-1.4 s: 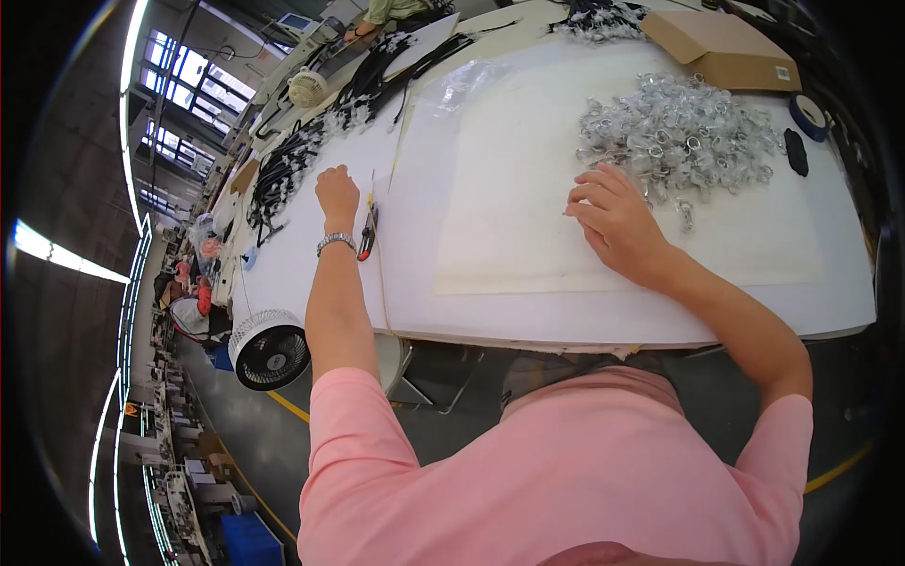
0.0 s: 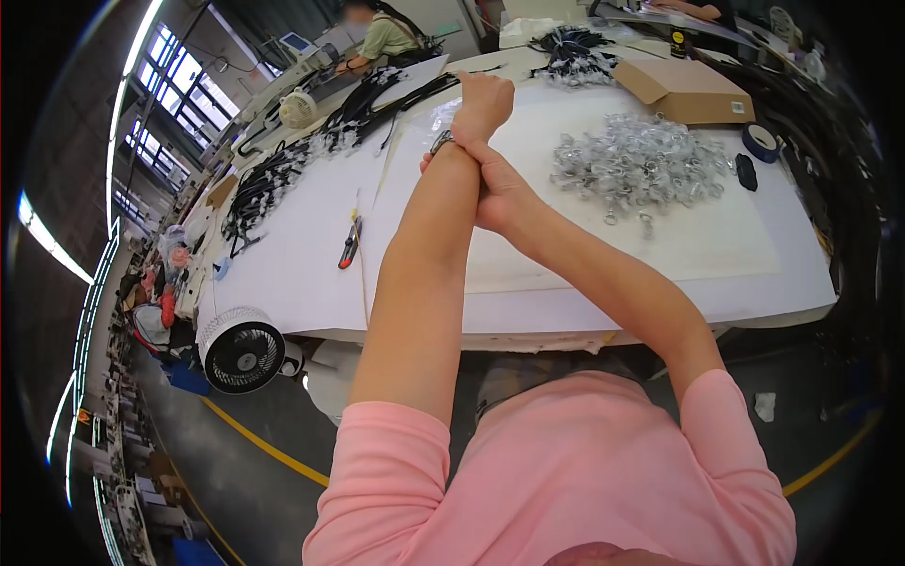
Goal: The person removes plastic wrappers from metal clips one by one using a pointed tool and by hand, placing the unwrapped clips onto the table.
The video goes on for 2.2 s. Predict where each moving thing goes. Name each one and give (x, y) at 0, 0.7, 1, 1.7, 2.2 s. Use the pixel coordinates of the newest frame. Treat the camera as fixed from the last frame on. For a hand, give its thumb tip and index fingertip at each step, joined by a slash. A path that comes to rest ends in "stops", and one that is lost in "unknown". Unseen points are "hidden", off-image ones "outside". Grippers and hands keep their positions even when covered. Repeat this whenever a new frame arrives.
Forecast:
left hand: (499, 94)/(497, 99) (525, 91)/(528, 97) (514, 64)/(524, 68) (497, 158)/(494, 155) (490, 158)/(487, 157)
right hand: (455, 127)/(438, 149) (471, 141)/(455, 155) (461, 154)/(449, 168) (461, 182)/(465, 178) (460, 192)/(466, 191)

